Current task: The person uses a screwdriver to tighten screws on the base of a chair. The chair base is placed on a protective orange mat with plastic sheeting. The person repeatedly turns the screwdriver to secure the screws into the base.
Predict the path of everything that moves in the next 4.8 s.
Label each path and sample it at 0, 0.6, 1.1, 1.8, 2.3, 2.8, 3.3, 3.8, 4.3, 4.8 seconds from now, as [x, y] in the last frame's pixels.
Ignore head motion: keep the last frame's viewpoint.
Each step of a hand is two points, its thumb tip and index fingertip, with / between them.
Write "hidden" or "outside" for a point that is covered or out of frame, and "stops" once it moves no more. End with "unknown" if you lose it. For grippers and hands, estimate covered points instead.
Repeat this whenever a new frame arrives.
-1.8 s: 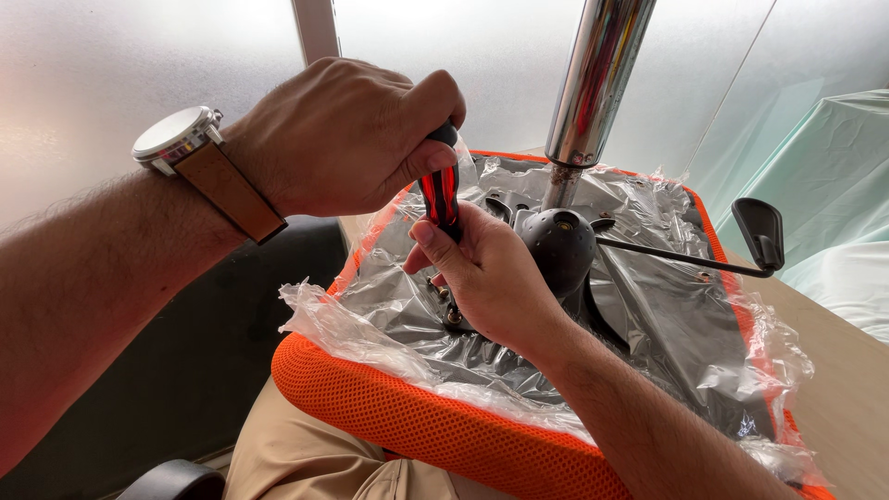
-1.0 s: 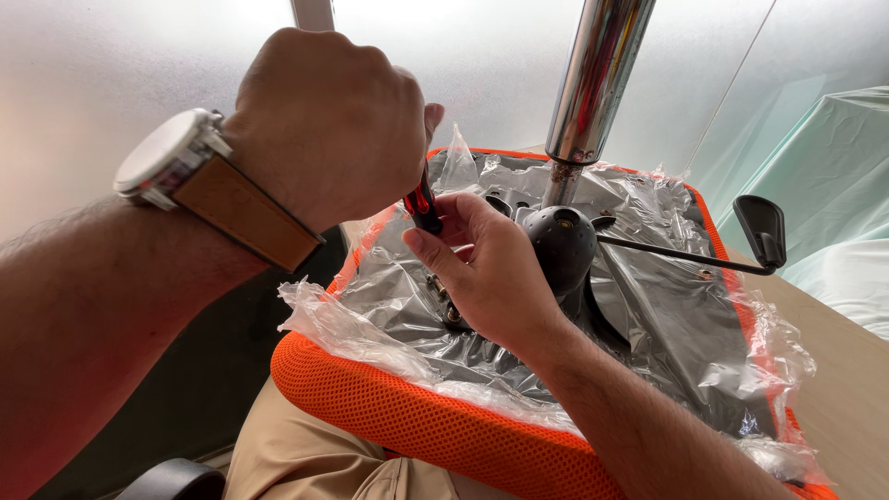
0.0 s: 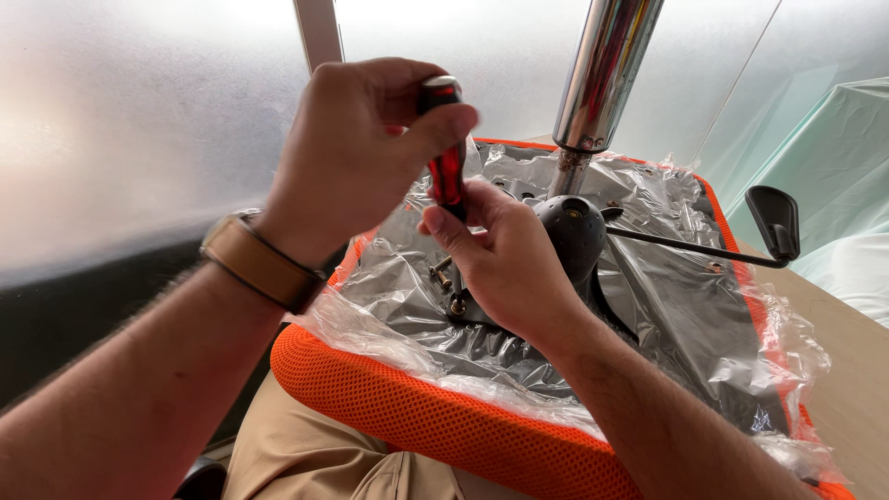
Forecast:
red and black screwdriver: [447, 178] [474, 187] [452, 181] [467, 176] [463, 175] [459, 177] [467, 173] [452, 167] [455, 177] [466, 158]
left hand: [475, 113]/[459, 85] [499, 133]/[529, 106] [463, 89]/[485, 61] [491, 104]/[504, 50] [511, 117]/[493, 80] [503, 116]/[454, 88] [496, 113]/[474, 85] [454, 122]/[480, 74] [477, 122]/[462, 91] [512, 157]/[454, 120]
right hand: [429, 217]/[432, 204] [425, 211]/[428, 214] [422, 217]/[442, 212] [431, 212]/[440, 205] [432, 210]/[433, 221] [429, 209]/[442, 208] [431, 205]/[439, 205] [437, 199]/[433, 207] [433, 209]/[428, 199] [429, 217]/[447, 192]

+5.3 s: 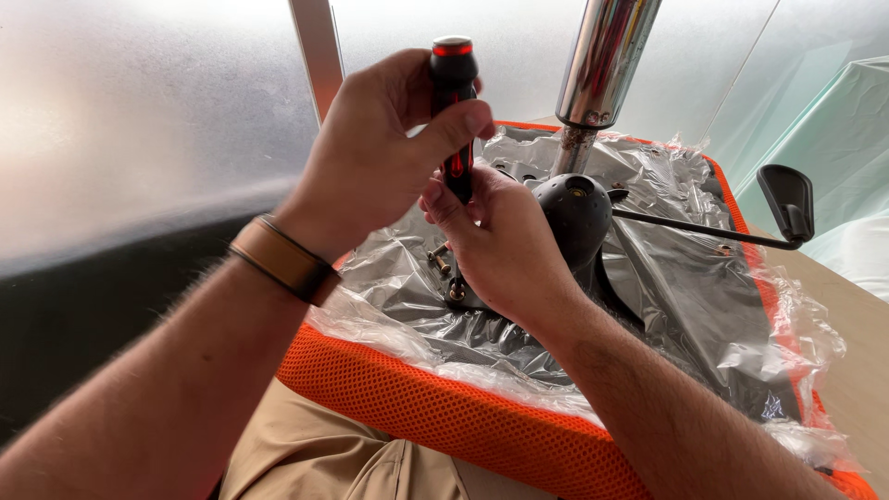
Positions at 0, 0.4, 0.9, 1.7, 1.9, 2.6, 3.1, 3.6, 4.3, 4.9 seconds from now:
red and black screwdriver: [457, 158] [450, 146] [441, 158] [461, 145] [451, 135] [446, 146] [451, 159] [447, 141] [444, 145] [419, 151]
left hand: [489, 106]/[478, 90] [442, 59]/[469, 54] [450, 91]/[443, 90] [496, 125]/[437, 88] [508, 138]/[469, 77] [444, 98]/[457, 81] [445, 105]/[460, 75] [484, 137]/[426, 100] [484, 139]/[422, 86] [451, 126]/[385, 87]
right hand: [426, 194]/[430, 205] [429, 187]/[420, 192] [431, 192]/[422, 196] [431, 192]/[429, 191] [433, 194]/[431, 193] [433, 184]/[429, 187] [425, 195]/[426, 191] [425, 202]/[439, 190] stops

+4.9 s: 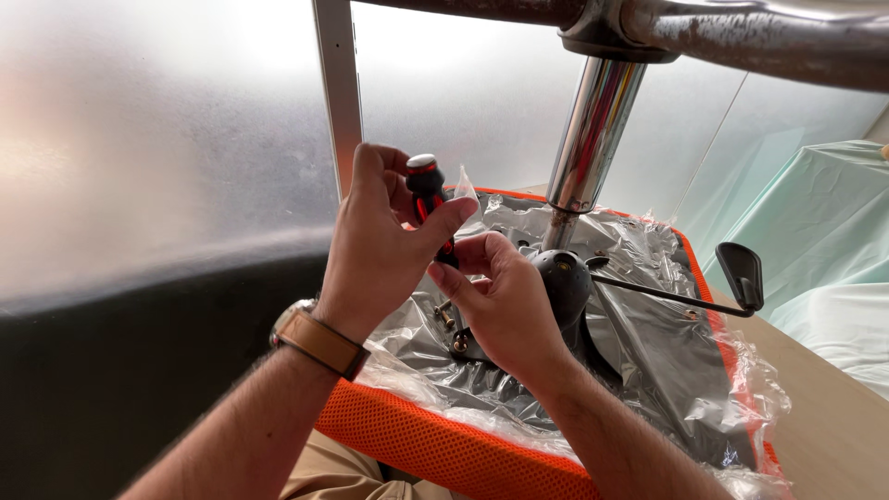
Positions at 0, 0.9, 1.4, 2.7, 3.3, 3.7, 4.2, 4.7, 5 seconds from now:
red and black screwdriver: [435, 222] [458, 231] [442, 219] [449, 228] [450, 231] [439, 226] [447, 235] [425, 218] [444, 227]
left hand: [463, 206]/[410, 172] [451, 194]/[448, 138] [475, 206]/[447, 159] [447, 182]/[449, 152] [462, 196]/[452, 152] [486, 203]/[431, 178] [458, 201]/[457, 165] [485, 197]/[432, 190] [442, 180]/[448, 153]

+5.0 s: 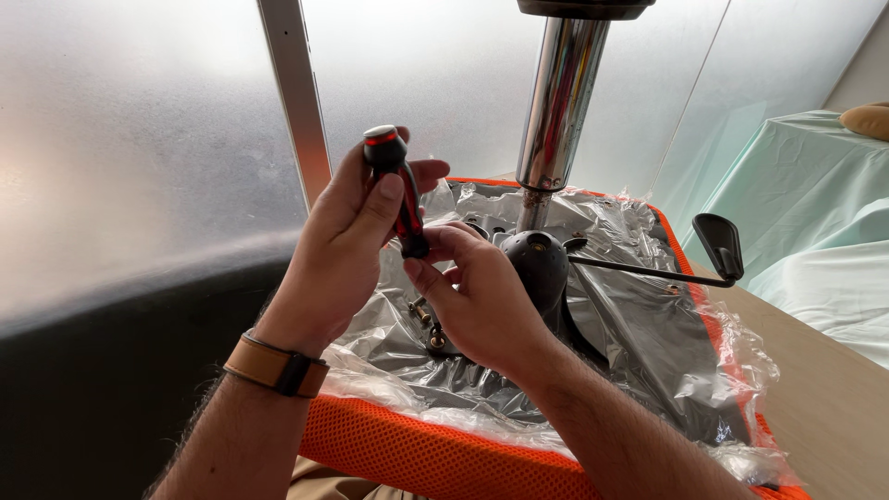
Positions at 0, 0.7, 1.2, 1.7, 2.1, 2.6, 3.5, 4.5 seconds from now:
red and black screwdriver: [407, 219] [417, 204] [408, 208] [410, 206] [415, 198] [446, 226] [431, 197] [401, 205]
left hand: [396, 168]/[404, 139] [447, 215]/[417, 156] [428, 196]/[382, 117] [448, 190]/[409, 118] [437, 173]/[411, 93] [467, 185]/[471, 104] [444, 186]/[433, 119] [432, 182]/[420, 119]
right hand: [406, 264]/[401, 250] [421, 256]/[409, 244] [405, 264]/[418, 220] [404, 279]/[426, 245] [417, 257]/[411, 232] [415, 250]/[417, 234] [424, 268]/[412, 258] [414, 278]/[406, 246]

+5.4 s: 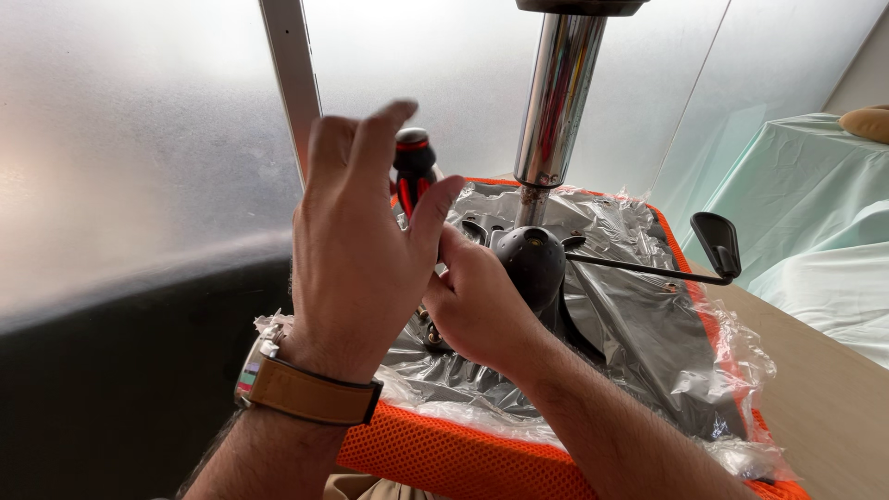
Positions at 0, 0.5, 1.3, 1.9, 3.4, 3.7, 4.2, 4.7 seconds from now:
red and black screwdriver: [417, 197] [413, 200] [432, 191] [433, 198] [416, 186] [448, 214] [425, 219] [413, 159]
left hand: [452, 190]/[403, 119] [433, 172]/[402, 95] [463, 181]/[442, 121] [470, 215]/[416, 129] [457, 145]/[433, 144] [444, 114]/[460, 161] [418, 135]/[456, 127] [446, 100]/[411, 93]
right hand: [413, 271]/[409, 236] [411, 258]/[406, 234] [413, 270]/[409, 246] [409, 272]/[413, 275] [420, 268]/[411, 259] [414, 269]/[408, 256] [415, 257]/[399, 253] [419, 267]/[409, 251]

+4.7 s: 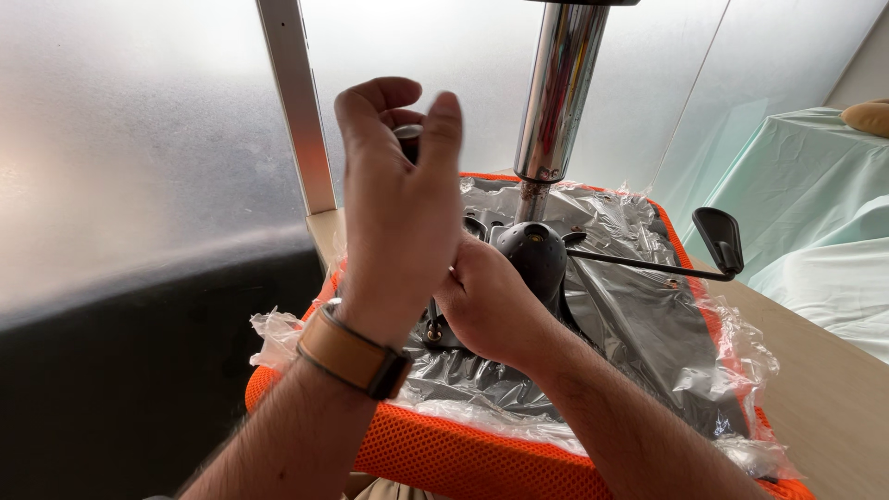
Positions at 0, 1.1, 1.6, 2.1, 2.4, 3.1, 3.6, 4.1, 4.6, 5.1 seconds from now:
red and black screwdriver: [413, 153] [408, 195] [427, 209] [416, 201] [424, 190] [446, 186] [425, 218] [433, 229] [429, 229] [406, 208]
left hand: [448, 92]/[412, 85] [448, 133]/[410, 113] [441, 153]/[461, 115] [463, 177]/[405, 113] [455, 176]/[425, 119] [498, 160]/[437, 128] [427, 94]/[450, 161] [435, 62]/[447, 144] [428, 63]/[444, 96] [385, 69]/[411, 105]
right hand: [419, 263]/[408, 247] [409, 255]/[403, 242] [421, 240]/[405, 231] [401, 260]/[410, 223] [421, 266]/[407, 239] [411, 284]/[410, 278] [408, 275]/[412, 285] [414, 280]/[409, 285] [415, 281]/[409, 281] [409, 246]/[393, 250]

